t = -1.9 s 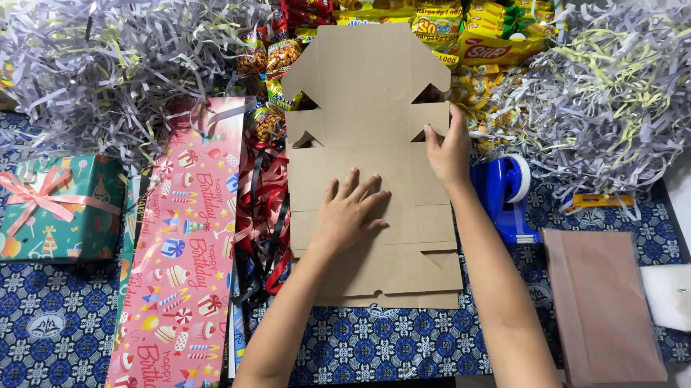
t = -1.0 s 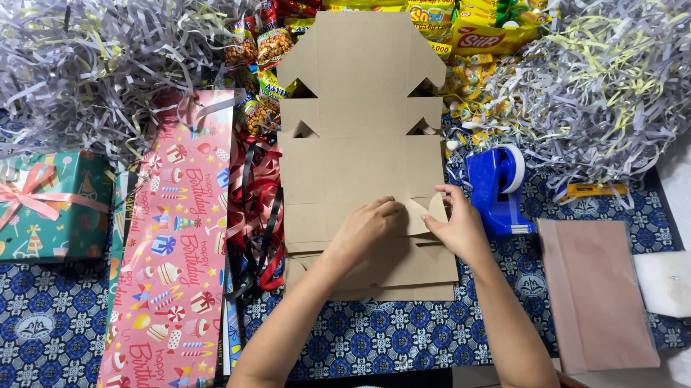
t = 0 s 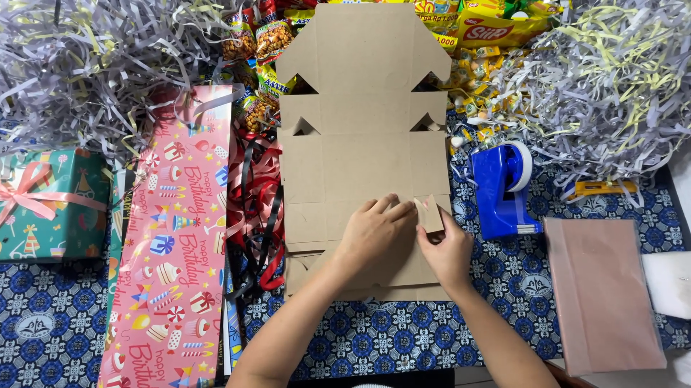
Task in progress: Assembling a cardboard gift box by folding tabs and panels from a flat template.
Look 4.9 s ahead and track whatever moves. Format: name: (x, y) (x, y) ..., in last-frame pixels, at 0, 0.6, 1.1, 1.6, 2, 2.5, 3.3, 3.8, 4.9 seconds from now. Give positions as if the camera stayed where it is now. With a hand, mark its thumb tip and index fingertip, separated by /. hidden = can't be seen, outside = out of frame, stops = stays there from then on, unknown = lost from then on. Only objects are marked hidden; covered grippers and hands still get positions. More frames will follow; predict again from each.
left hand: (397, 223)/(412, 215) (374, 203)/(386, 194) (398, 237)/(396, 222) (393, 234)/(397, 217) (400, 231)/(406, 220) (398, 235)/(413, 227) (361, 217)/(356, 197) (317, 237)/(288, 212) (318, 234)/(283, 208)
right hand: (419, 229)/(431, 204) (403, 241)/(398, 216) (417, 231)/(421, 207) (415, 230)/(414, 207) (421, 230)/(419, 206) (425, 232)/(415, 202) (394, 231)/(397, 213) stops

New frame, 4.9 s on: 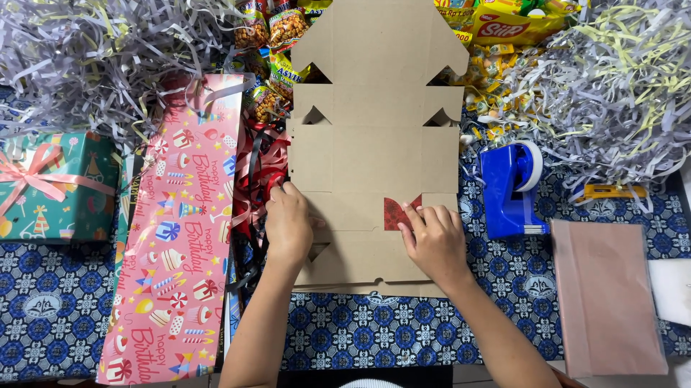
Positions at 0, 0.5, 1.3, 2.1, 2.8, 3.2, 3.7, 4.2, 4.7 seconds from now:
left hand: (324, 227)/(289, 200) (329, 203)/(311, 192) (355, 207)/(350, 207) (346, 210)/(346, 205) (350, 219)/(349, 209) (345, 217)/(348, 216) (353, 237)/(354, 213) (355, 248)/(354, 217) (356, 242)/(356, 215)
right hand: (401, 225)/(406, 209) (400, 224)/(405, 209) (412, 223)/(409, 203) (374, 216)/(364, 208) (370, 224)/(366, 215) (371, 225)/(367, 216) (369, 236)/(371, 224) stops

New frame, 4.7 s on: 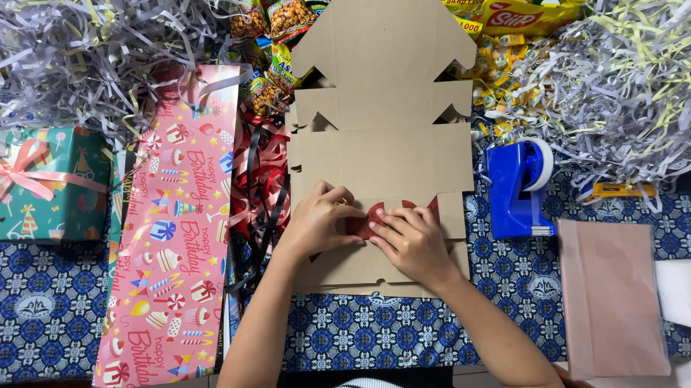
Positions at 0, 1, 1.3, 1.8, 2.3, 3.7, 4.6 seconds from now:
left hand: (359, 244)/(359, 216) (368, 246)/(360, 220) (368, 228)/(358, 221) (369, 234)/(382, 223) (371, 233)/(386, 222) (398, 229)/(405, 216) (394, 230)/(421, 216)
right hand: (372, 236)/(374, 228) (377, 236)/(377, 233) (406, 224)/(395, 214) (402, 225)/(406, 212) (403, 227)/(406, 212) (410, 221)/(411, 213) (430, 223)/(425, 217)

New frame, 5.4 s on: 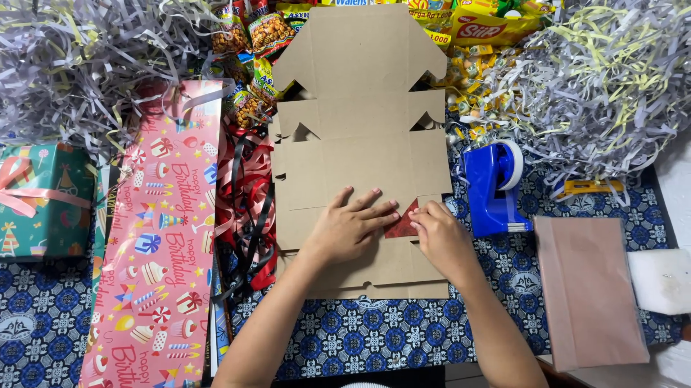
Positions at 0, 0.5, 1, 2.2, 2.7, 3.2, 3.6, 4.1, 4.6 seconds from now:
left hand: (375, 233)/(400, 218) (382, 234)/(394, 219) (398, 225)/(394, 194) (346, 174)/(369, 147) (331, 227)/(354, 208) (340, 217)/(352, 206) (330, 206)/(338, 202) (344, 207)/(339, 198) (346, 187)/(328, 186)
right hand: (415, 225)/(412, 222) (423, 196)/(448, 166) (421, 183)/(439, 152) (423, 181)/(450, 143) (433, 172)/(454, 152) (425, 177)/(460, 159) (451, 202)/(444, 160) (411, 194)/(408, 184) (407, 181)/(419, 153)

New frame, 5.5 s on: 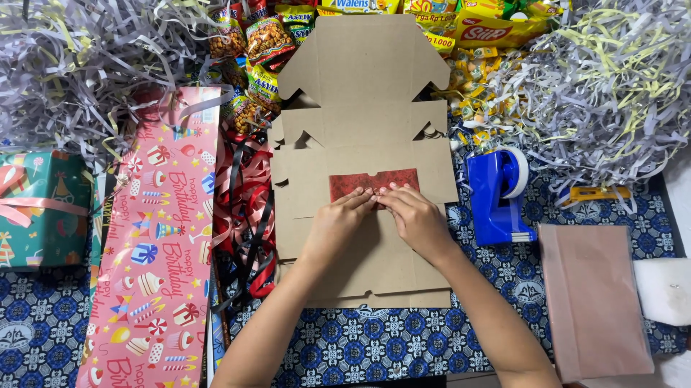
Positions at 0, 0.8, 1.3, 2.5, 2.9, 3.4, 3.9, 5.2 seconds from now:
brown cardboard box template with red printed side: (368, 144) (369, 144) (367, 144) (364, 147) (365, 160) stops
left hand: (367, 210)/(373, 203) (391, 238)/(387, 199) (379, 220)/(384, 201) (369, 236)/(368, 216) (385, 254)/(393, 225) (388, 203)/(402, 201) (397, 209)/(397, 200) (382, 212)/(392, 193)
right hand: (388, 206)/(378, 201) (416, 203)/(400, 200) (411, 208)/(399, 208) (431, 189)/(454, 153) (434, 192)/(450, 148) (429, 210)/(432, 153) (414, 212)/(401, 173) (415, 197)/(409, 177)

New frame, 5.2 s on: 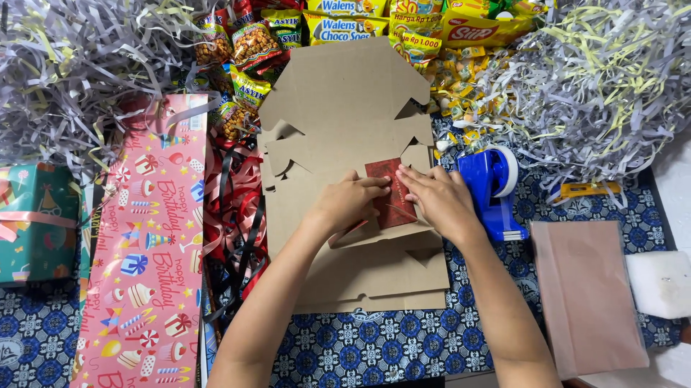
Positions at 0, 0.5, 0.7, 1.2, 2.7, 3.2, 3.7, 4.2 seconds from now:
left hand: (374, 215)/(384, 195) (384, 217)/(390, 178) (385, 214)/(398, 180) (384, 211)/(397, 183) (382, 218)/(372, 165) (383, 187)/(386, 157) (394, 196)/(397, 182) (394, 196)/(394, 180)
right hand: (407, 198)/(400, 179) (408, 204)/(408, 200) (411, 208)/(410, 204) (411, 213)/(411, 209) (409, 200)/(410, 171) (416, 207)/(410, 184) (420, 204)/(415, 187) (424, 205)/(418, 190)

